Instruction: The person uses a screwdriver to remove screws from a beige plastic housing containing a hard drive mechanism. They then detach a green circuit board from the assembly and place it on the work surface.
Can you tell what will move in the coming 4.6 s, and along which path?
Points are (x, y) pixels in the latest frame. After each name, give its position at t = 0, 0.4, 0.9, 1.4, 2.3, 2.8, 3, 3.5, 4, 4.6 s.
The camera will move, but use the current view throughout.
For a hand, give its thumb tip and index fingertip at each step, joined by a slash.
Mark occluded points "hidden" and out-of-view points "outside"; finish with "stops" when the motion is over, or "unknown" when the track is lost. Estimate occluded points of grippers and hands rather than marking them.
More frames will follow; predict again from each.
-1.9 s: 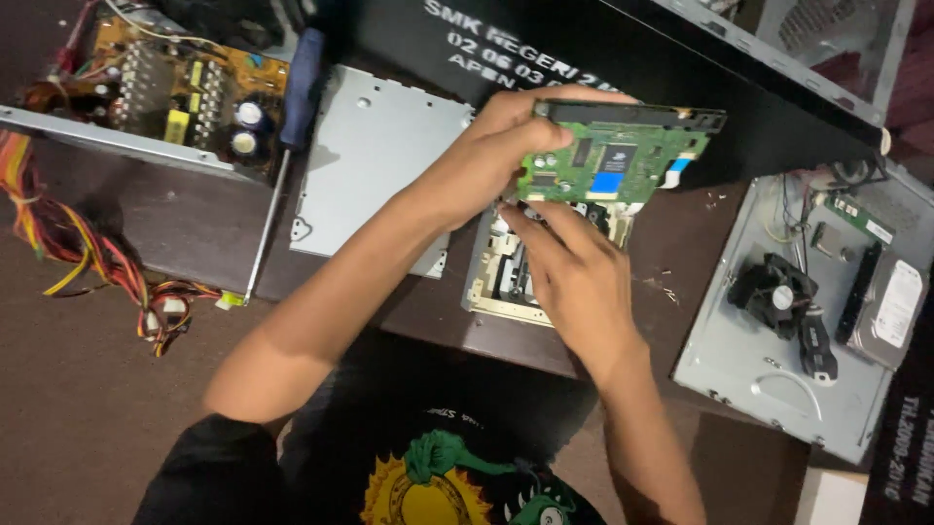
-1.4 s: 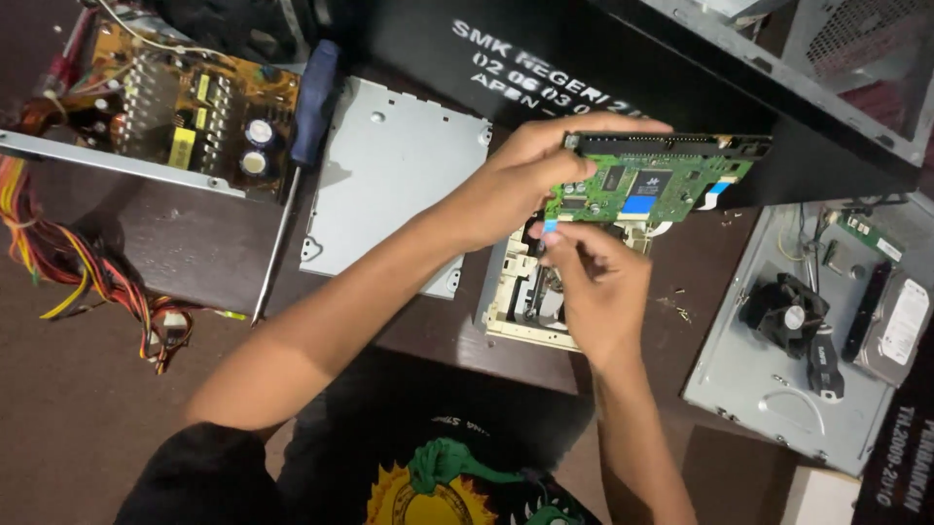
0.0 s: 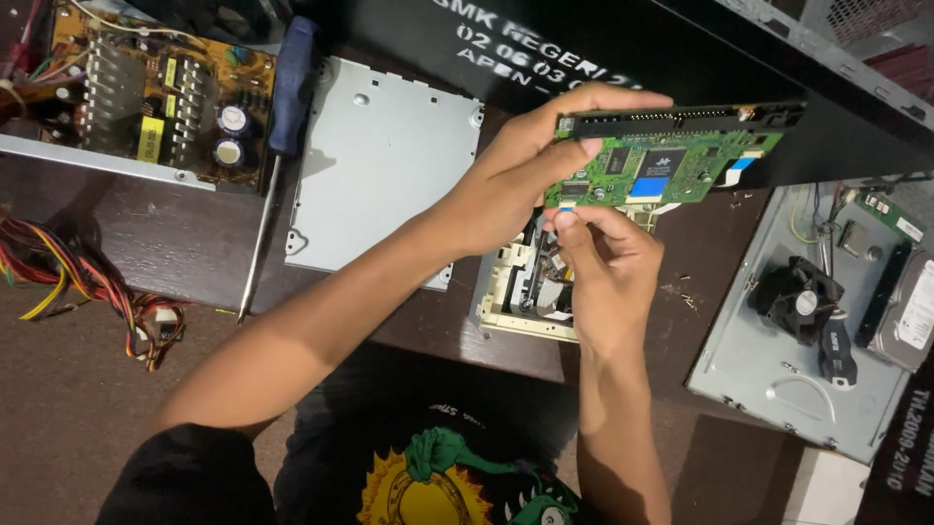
green circuit board: (664, 156) (664, 167) (672, 167) (686, 194) (600, 309) (567, 320) (557, 327) (581, 309) (589, 305) (580, 317)
left hand: (598, 135)/(658, 104) (601, 145)/(663, 115) (602, 147)/(664, 115) (616, 182)/(680, 150) (539, 351)/(539, 349) (551, 365)/(562, 352) (537, 364)/(540, 359) (564, 347)/(569, 329) (571, 350)/(562, 346) (561, 363)/(518, 379)
right hand: (562, 212)/(553, 212) (561, 213)/(554, 210) (566, 217)/(568, 219) (564, 251)/(571, 237) (642, 291)/(627, 301) (598, 332)/(602, 323) (686, 337)/(667, 289) (561, 268)/(578, 308) (559, 247)/(607, 280) (607, 259)/(573, 243)

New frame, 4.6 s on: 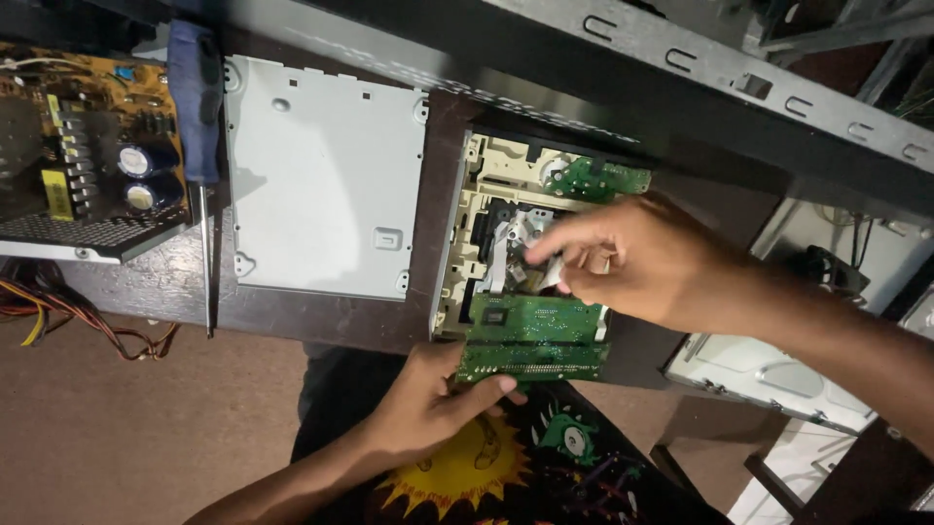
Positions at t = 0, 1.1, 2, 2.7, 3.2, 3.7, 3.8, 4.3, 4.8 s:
green circuit board: (534, 337) (531, 341) (512, 339) (508, 334) (514, 332) (515, 332) (515, 331) (505, 336) (496, 336)
left hand: (508, 386)/(465, 401) (500, 387)/(516, 360) (488, 372)/(510, 347) (486, 363)/(508, 351) (485, 359)/(508, 341) (486, 358)/(508, 340) (488, 359)/(508, 344) (483, 372)/(504, 342) (479, 372)/(497, 331)
right hand: (564, 282)/(532, 257) (553, 293)/(537, 293) (473, 297)/(501, 282) (481, 308)/(509, 302) (485, 311)/(546, 309) (487, 311)/(523, 311) (490, 311)/(519, 301) (522, 326)/(500, 269) (511, 376)/(517, 322)

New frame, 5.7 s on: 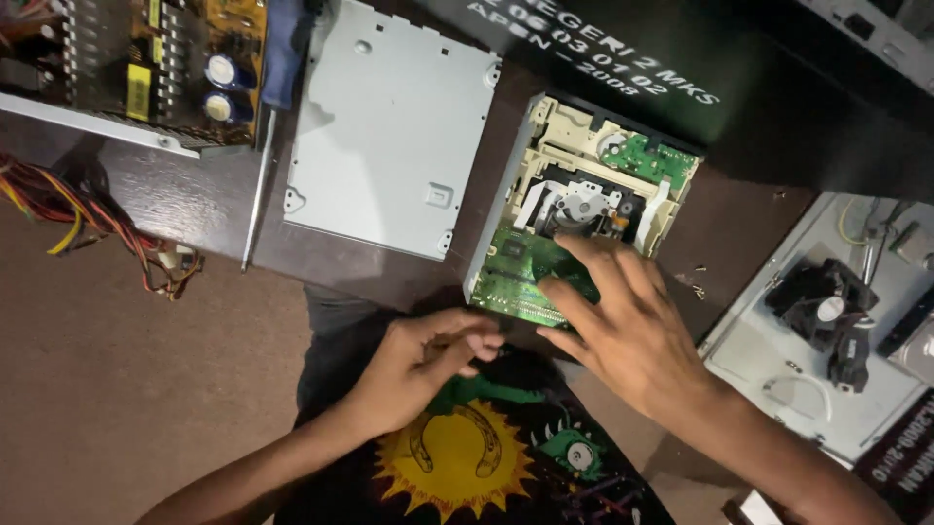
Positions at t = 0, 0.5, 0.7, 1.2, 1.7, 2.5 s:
green circuit board: (537, 280) (574, 300) stops
left hand: (482, 339)/(502, 326) (552, 365)/(571, 331) (545, 347)/(577, 315) (530, 342)/(562, 299) (506, 300)/(566, 280) (434, 324)/(450, 232)
right hand: (545, 332)/(552, 284) (667, 355)/(703, 330) (694, 401)/(706, 384) (638, 336)/(654, 319) (672, 301)/(681, 297) (669, 360)/(669, 351)

